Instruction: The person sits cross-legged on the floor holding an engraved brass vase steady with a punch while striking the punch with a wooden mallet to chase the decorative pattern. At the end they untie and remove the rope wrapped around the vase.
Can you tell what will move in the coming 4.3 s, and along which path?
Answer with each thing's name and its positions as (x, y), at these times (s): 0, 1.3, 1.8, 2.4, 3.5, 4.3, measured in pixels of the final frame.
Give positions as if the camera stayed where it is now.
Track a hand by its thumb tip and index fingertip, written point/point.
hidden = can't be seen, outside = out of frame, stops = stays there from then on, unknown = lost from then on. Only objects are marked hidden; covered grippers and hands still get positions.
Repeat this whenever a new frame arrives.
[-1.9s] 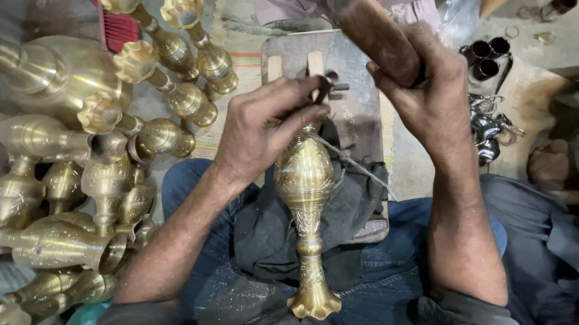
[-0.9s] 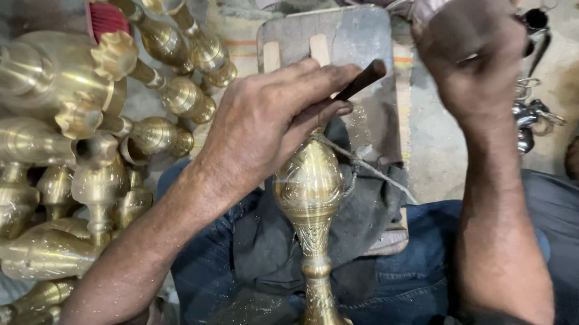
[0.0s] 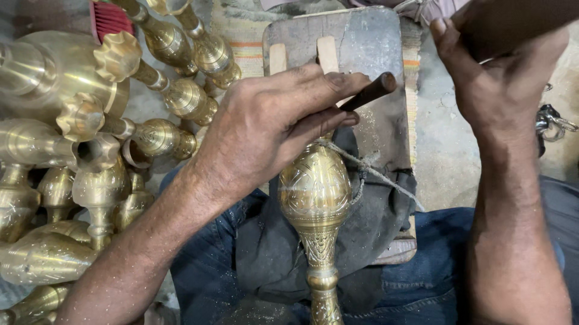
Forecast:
wooden mallet: (511, 23) (410, 53) (427, 52) (362, 75) (415, 33) (406, 52)
dark metal punch: (367, 94) (324, 96) (320, 93) hidden (343, 83) (339, 88)
left hand: (347, 127)/(361, 81) (317, 124)/(320, 92) (315, 120)/(318, 85) (297, 113)/(302, 97) (331, 111)/(338, 77) (332, 118)/(342, 82)
right hand: (452, 52)/(481, 8) (440, 53)/(455, 36) (434, 60)/(470, 38) (379, 84)/(395, 60) (418, 28)/(433, 8) (417, 45)/(439, 24)

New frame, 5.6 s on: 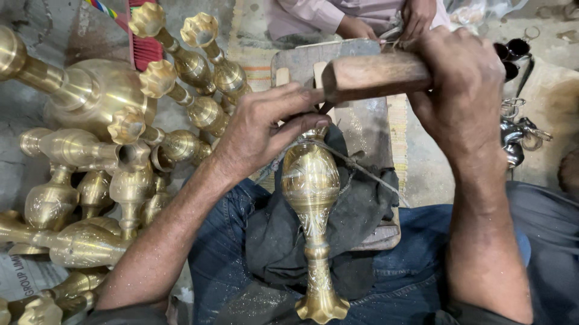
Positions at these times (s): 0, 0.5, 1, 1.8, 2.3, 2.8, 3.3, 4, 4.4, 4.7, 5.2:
wooden mallet: (387, 75) (404, 56) (405, 75) (385, 69) (379, 92) (378, 88) (389, 47) (346, 60) (331, 90) (350, 95) (349, 99)
dark metal punch: (325, 107) (329, 102) (309, 102) (293, 99) (296, 100) (299, 101) (301, 102) (313, 106) (234, 112) (289, 135) hidden
knotted grey rope: (350, 162) (350, 162) (350, 162) (350, 162) (350, 162) (350, 162) (350, 162) (350, 162) (350, 162) (347, 158) (368, 249)
left hand: (323, 127)/(328, 96) (321, 129)/(326, 98) (312, 125)/(313, 96) (306, 122)/(306, 97) (308, 128)/(307, 99) (309, 125)/(309, 96) (312, 123)/(311, 95) (316, 126)/(314, 106) (250, 122)/(243, 103) (288, 147)/(284, 134) (341, 278)/(347, 263)
right hand: (413, 68)/(424, 50) (399, 68)/(415, 55) (421, 79)/(434, 66) (422, 88)/(431, 71) (415, 87)/(434, 72) (421, 90)/(428, 79) (418, 66)/(438, 43) (394, 63)/(401, 44) (342, 134)/(346, 118) (343, 126)/(347, 128) (336, 116)/(340, 121)

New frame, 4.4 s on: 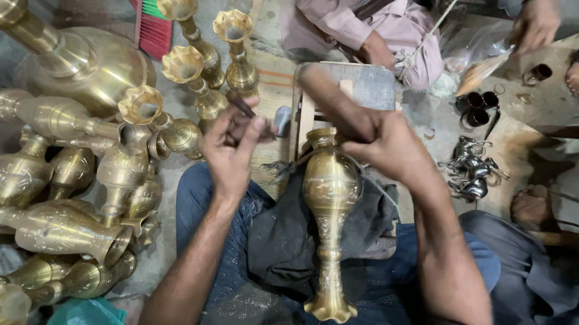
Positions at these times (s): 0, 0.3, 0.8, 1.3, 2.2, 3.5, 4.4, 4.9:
wooden mallet: (342, 107) (370, 115) (374, 131) (371, 135) (382, 117) outside stops
dark metal punch: (246, 110) (296, 142) hidden hidden hidden hidden (268, 132) (274, 138)
knotted grey rope: (364, 172) (360, 171) (372, 259) (347, 280) (352, 277) (341, 189) (336, 167) (352, 175)
engraved brass vase: (330, 212) (325, 209) (322, 203) (323, 198) (313, 168) (312, 168) (312, 142) (318, 150)
wooden work stand: (366, 95) (366, 95) (366, 95) (366, 95) (366, 95) (366, 95) (355, 135) (357, 133)
dark grey cloth: (289, 242) (289, 242) (289, 242) (289, 242) (289, 242) (289, 242) (332, 197) (340, 194)
left hand: (261, 123)/(256, 103) (293, 153)/(291, 140) (335, 285)/(343, 270) outside/(314, 323) (307, 292)/(316, 281) (279, 196)/(280, 186) (276, 143)/(276, 143) (279, 145)/(276, 141)
right hand: (344, 148)/(348, 134) (344, 141)/(346, 144) (339, 131)/(340, 136) (336, 125)/(337, 130) (339, 106)/(340, 103) (358, 282)/(374, 260) (348, 187)/(368, 168) (385, 189)/(400, 165)

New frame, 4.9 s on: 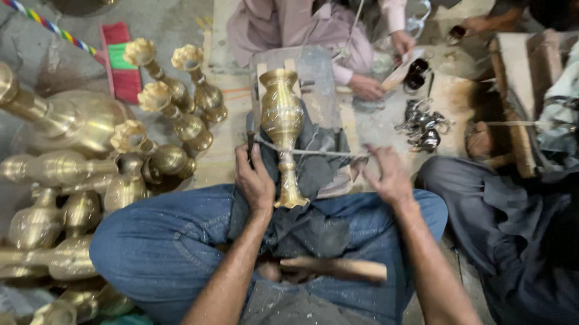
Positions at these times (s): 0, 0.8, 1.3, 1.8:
dark metal punch: (251, 143) (257, 143) (257, 149) (244, 169)
knotted grey rope: (321, 153) (329, 158) (347, 180) (330, 179)
left hand: (255, 147)/(253, 145) (260, 148)/(258, 148) (260, 153)/(257, 153) (249, 173)/(246, 171)
right hand: (358, 162)/(365, 138) (400, 161)/(378, 172) (436, 198)/(426, 204) (416, 183)/(412, 175)

